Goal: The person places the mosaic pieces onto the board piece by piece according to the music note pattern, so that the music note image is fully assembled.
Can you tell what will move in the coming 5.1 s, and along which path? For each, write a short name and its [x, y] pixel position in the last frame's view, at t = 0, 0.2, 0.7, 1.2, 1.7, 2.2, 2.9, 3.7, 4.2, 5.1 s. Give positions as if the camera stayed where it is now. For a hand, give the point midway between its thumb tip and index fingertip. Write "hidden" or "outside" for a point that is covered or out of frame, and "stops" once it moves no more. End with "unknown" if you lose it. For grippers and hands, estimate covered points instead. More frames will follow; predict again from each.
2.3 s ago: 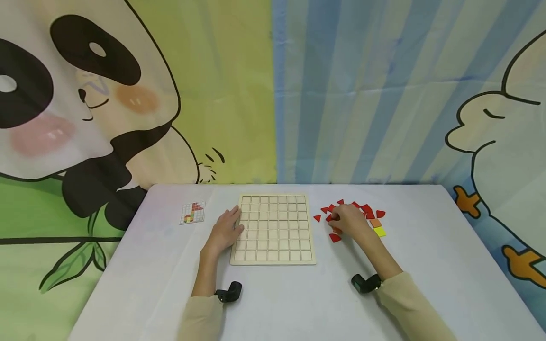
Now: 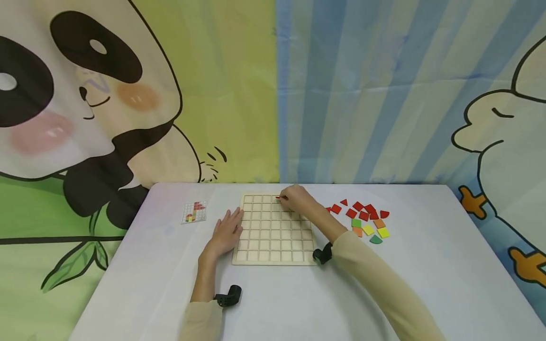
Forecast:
right hand: [278, 203] [277, 203] [275, 201] [276, 201] [272, 200] [289, 205] [365, 220] [363, 221] stops

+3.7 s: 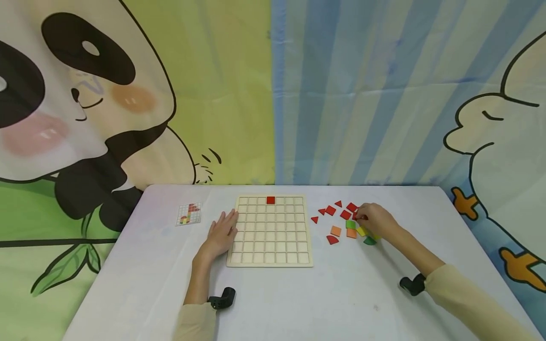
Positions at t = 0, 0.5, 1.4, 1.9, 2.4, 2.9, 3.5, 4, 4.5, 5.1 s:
red square tile: [357, 217] [357, 216] [357, 216] [360, 211] [307, 213] [276, 208] [269, 210] stops
right hand: [357, 223] [355, 223] [355, 223] [352, 218] [302, 217] [272, 212] stops

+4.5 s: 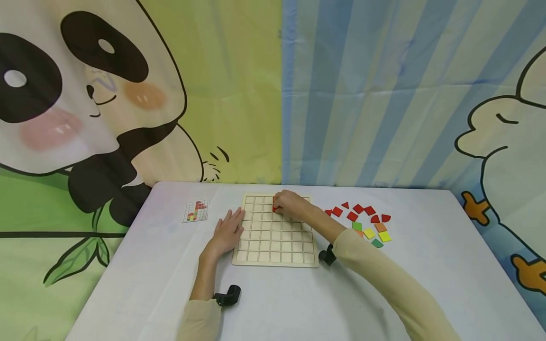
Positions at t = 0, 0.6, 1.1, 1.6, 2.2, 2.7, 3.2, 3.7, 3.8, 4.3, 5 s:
red square tile: [352, 217] [352, 217] [352, 217] [352, 217] [352, 217] [352, 215] [346, 209] [294, 209] [289, 207] stops
right hand: [273, 214] [275, 213] [318, 236] [349, 246] [351, 225] [348, 221] [340, 214] [290, 214] [285, 213] stops

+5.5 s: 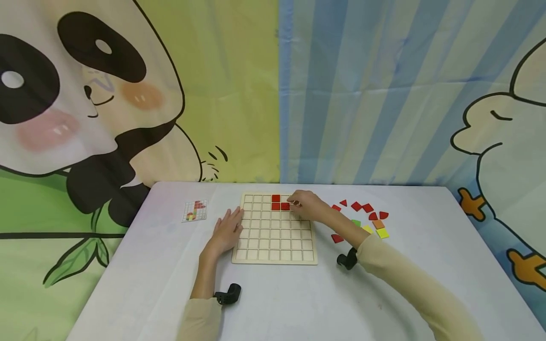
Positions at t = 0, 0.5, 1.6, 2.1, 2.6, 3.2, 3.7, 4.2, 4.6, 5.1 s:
red square tile: [357, 207] hidden [356, 197] [307, 198] [277, 213] stops
right hand: [287, 207] [332, 210] [352, 202] [303, 203] [273, 218] [271, 218] [271, 220] [293, 222] [347, 220] [364, 210]

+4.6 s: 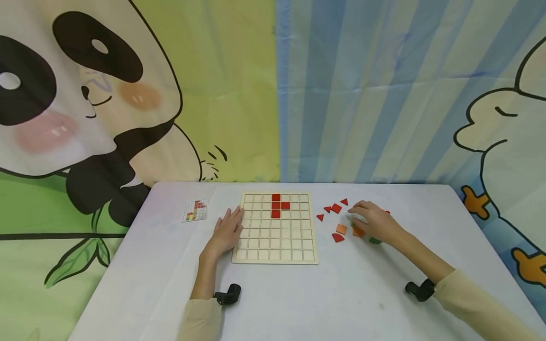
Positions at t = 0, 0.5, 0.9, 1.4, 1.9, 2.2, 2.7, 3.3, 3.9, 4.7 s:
red square tile: [370, 206] [370, 206] [370, 201] [371, 200] [369, 200] [329, 206] [286, 214] stops
right hand: [348, 219] [366, 209] [367, 207] [368, 205] [364, 204] [325, 210] [282, 219] [282, 220] [289, 221] [333, 216]

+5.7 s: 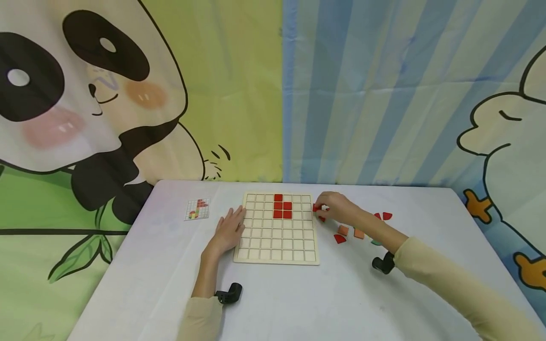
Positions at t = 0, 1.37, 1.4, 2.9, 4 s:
red square tile: [317, 207] [297, 215] stops
red triangle tile: [347, 203] [347, 203] [347, 203] [346, 202] [288, 195]
right hand: [314, 214] [302, 215] [304, 213] [343, 206] [284, 199]

